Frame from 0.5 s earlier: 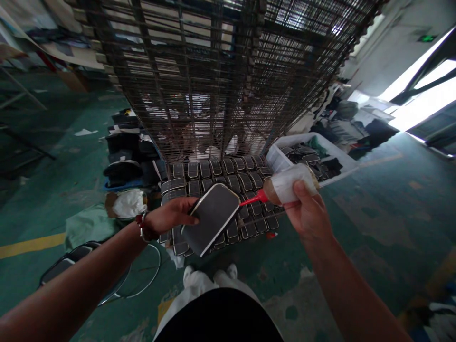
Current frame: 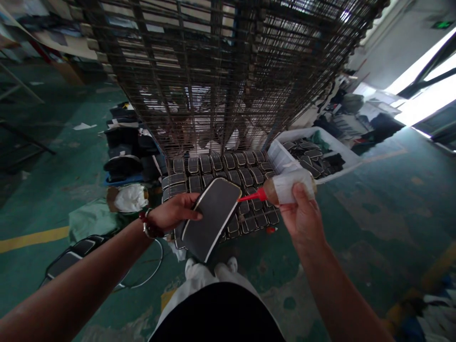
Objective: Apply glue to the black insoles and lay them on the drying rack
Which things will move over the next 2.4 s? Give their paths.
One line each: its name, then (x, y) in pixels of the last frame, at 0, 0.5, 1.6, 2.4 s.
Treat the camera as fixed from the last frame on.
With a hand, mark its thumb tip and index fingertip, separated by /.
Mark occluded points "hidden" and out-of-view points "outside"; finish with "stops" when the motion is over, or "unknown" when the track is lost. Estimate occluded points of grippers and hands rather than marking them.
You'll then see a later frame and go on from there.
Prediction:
glue bottle with red nozzle: (285, 189) (276, 197) (262, 213) (255, 185)
black insole with white edge: (212, 219) (207, 224) (200, 212) (215, 218)
left hand: (203, 220)/(212, 201) (204, 213)/(213, 201) (196, 199)/(205, 192) (207, 216)/(214, 201)
right hand: (298, 182)/(295, 179) (285, 192)/(283, 187) (267, 215)/(269, 196) (260, 180)/(262, 177)

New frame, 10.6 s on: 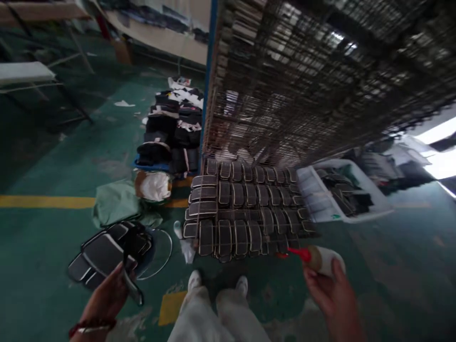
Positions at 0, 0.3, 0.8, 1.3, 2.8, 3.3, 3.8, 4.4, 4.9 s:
glue bottle with red nozzle: (322, 260) (380, 247) outside outside outside outside (451, 238) (440, 241) (432, 250)
black insole with white edge: (131, 281) (232, 245) (364, 263) (389, 276) (381, 280) (372, 268) (373, 260) (361, 260) (344, 253)
left hand: (130, 265)/(131, 257) (229, 243)/(225, 233) (359, 257)/(353, 246) (377, 265)/(379, 257) (366, 267)/(368, 254) (359, 255)/(358, 242) (368, 254)/(357, 240) (356, 248)/(344, 234) (340, 237)/(330, 225)
right hand: (330, 254)/(325, 256) (395, 244)/(389, 238) outside outside outside/(454, 224) outside outside/(452, 229) outside/(436, 233) (455, 248)/(430, 241)

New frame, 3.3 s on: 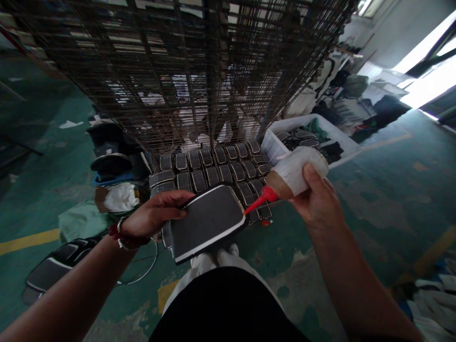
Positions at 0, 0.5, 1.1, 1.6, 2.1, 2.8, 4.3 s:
glue bottle with red nozzle: (294, 175) (295, 169) (284, 175) (268, 188) (260, 201) (270, 192) (245, 202)
black insole with white edge: (207, 223) (212, 215) (209, 217) (202, 215) (194, 211) (193, 202) (185, 196)
left hand: (190, 215)/(198, 202) (200, 211)/(202, 200) (201, 208)/(200, 197) (199, 201)/(197, 192) (192, 197)/(188, 191) (181, 202)/(185, 190) (176, 202)/(172, 195)
right hand: (309, 163)/(297, 164) (309, 157)/(301, 160) (294, 167)/(287, 168) (276, 180)/(273, 179) (266, 199)/(267, 182) (276, 192)/(280, 174) (255, 194)/(251, 191)

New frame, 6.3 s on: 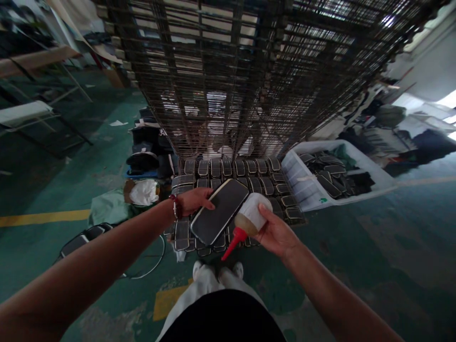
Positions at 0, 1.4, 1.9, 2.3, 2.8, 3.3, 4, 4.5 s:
glue bottle with red nozzle: (249, 218) (304, 197) (296, 208) (286, 218) (276, 231) (272, 237) (258, 194) (263, 197)
black insole with white edge: (219, 212) (222, 222) (222, 225) (217, 226) (212, 224) (206, 215) (221, 221) (211, 219)
left hand: (215, 212)/(224, 195) (211, 227)/(223, 215) (213, 225)/(226, 211) (213, 222)/(223, 209) (209, 216)/(220, 205) (204, 205)/(210, 197) (216, 225)/(222, 210) (204, 222)/(214, 209)
right hand: (259, 205)/(251, 204) (316, 192)/(312, 187) (307, 202)/(301, 199) (295, 215)/(294, 204) (284, 237)/(288, 215) (280, 245)/(285, 219) (262, 193)/(270, 188) (264, 199)/(274, 192)

